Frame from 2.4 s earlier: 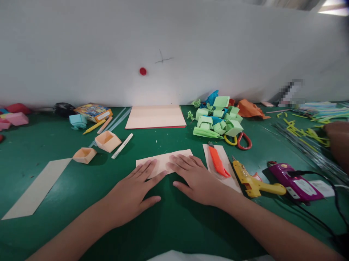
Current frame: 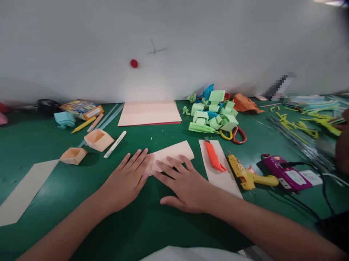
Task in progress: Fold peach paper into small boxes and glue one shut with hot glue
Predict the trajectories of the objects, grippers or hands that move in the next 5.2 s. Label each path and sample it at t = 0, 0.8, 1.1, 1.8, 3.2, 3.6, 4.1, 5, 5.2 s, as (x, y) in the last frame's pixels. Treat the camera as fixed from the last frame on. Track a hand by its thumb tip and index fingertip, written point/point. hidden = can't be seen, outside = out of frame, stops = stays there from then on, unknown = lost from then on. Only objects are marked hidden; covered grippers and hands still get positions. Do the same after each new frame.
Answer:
left hand: (148, 173)/(153, 157) (148, 173)/(152, 156) (148, 173)/(153, 156) (148, 173)/(153, 156) (148, 174)/(153, 156) (146, 178)/(153, 159) (147, 177)/(156, 171) (143, 166)/(157, 160) (140, 166)/(156, 160)
right hand: (160, 203)/(154, 173) (194, 156)/(188, 156) (195, 155)/(187, 151) (189, 161)/(192, 170) (195, 186)/(180, 168) (191, 175)/(181, 167) (182, 177)/(175, 168) (185, 162)/(173, 158) (180, 168)/(167, 165)

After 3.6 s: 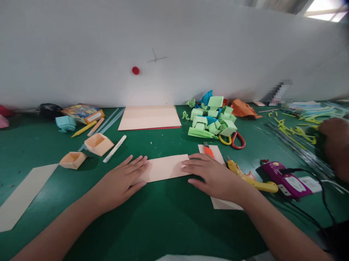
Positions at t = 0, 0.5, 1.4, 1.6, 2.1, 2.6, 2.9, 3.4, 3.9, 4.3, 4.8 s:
left hand: (145, 183)/(152, 164) (146, 183)/(156, 176) (142, 172)/(156, 165) (140, 171)/(155, 165) (137, 177)/(158, 166) (153, 191)/(163, 170) (154, 193)/(163, 170) stops
right hand: (190, 181)/(180, 172) (181, 182)/(174, 173) (184, 167)/(172, 163) (180, 174)/(166, 170) (172, 188)/(160, 171) (172, 191)/(160, 173) (173, 190)/(161, 176) (173, 191)/(161, 177) (173, 191)/(161, 177) (173, 191)/(161, 177) (172, 194)/(162, 174)

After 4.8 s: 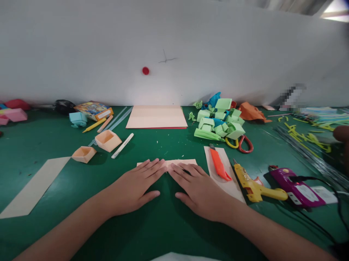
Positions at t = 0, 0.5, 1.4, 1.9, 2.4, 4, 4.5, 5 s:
peach paper strip: (166, 165) (167, 166) (167, 167) (167, 166) (167, 166) (167, 166) (167, 166) (173, 167)
left hand: (159, 193)/(169, 168) (161, 194)/(168, 168) (143, 178)/(135, 187) (141, 178)/(134, 184) (141, 177)/(136, 182) (132, 175)/(130, 179) (144, 174)/(142, 176) (153, 179)/(160, 176)
right hand: (177, 193)/(167, 172) (175, 183)/(168, 170) (181, 177)/(172, 172) (194, 168)/(190, 175) (200, 166)/(199, 175) (203, 165)/(202, 175) (202, 164)/(200, 173) (187, 175)/(179, 164)

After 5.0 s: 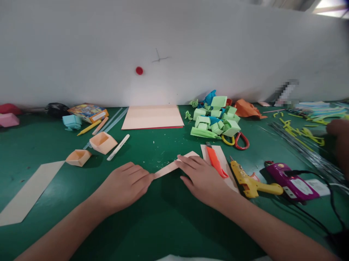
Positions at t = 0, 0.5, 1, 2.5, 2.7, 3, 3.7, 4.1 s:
left hand: (148, 180)/(156, 177) (153, 192)/(164, 190) (161, 194)/(163, 197) (163, 199)/(165, 202) (162, 197)/(165, 198) (164, 193)/(165, 195) (164, 183)/(160, 189) (165, 184)/(161, 189)
right hand: (184, 174)/(175, 164) (185, 171)/(175, 171) (174, 202)/(169, 193) (175, 203)/(172, 203) (174, 199)/(173, 199) (175, 195)/(174, 195) (175, 186)/(177, 189) (174, 190)/(178, 192)

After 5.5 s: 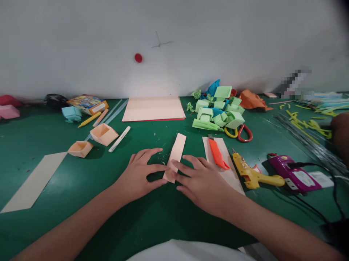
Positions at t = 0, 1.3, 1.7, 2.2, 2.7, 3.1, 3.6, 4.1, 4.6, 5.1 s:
peach paper strip: (175, 157) (187, 184) (180, 185) (174, 187) (171, 186) (172, 187) (172, 187) (172, 186) (172, 185) (177, 187)
left hand: (164, 179)/(168, 171) (188, 158)/(185, 165) (179, 154)/(176, 157) (170, 158)/(173, 161) (170, 159)/(174, 161) (173, 165)/(174, 167) (173, 169)/(176, 164) (174, 168)/(173, 169) (172, 173)/(178, 159) (176, 163)/(175, 165)
right hand: (179, 186)/(171, 177) (196, 162)/(199, 171) (187, 156)/(193, 164) (184, 161)/(181, 162) (183, 161)/(181, 162) (183, 163)/(182, 163) (184, 163)/(182, 165) (180, 168)/(182, 167) (181, 168)/(182, 161) (182, 166)/(181, 164)

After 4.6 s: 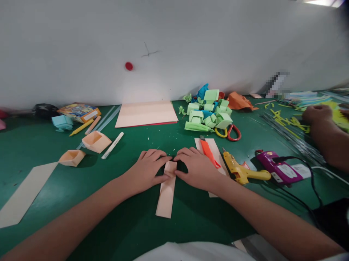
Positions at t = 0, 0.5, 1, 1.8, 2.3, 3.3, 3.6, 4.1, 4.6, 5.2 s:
peach paper strip: (167, 188) (171, 189) (176, 164) (170, 159) (173, 159) stops
left hand: (167, 176)/(172, 162) (170, 165)/(169, 168) (166, 165)/(168, 172) (166, 168)/(165, 174) (169, 166)/(170, 165) (173, 174)/(172, 167) (171, 167)/(172, 166) (172, 168)/(170, 166) (173, 166)/(168, 166) (173, 167)/(172, 166)
right hand: (175, 170)/(176, 163) (176, 168)/(175, 166) (181, 163)/(173, 165) (177, 168)/(172, 169) (176, 166)/(175, 167) (179, 167)/(181, 170) (180, 167)/(181, 169) (182, 164)/(181, 166) (179, 164)/(177, 164) (180, 164)/(179, 165)

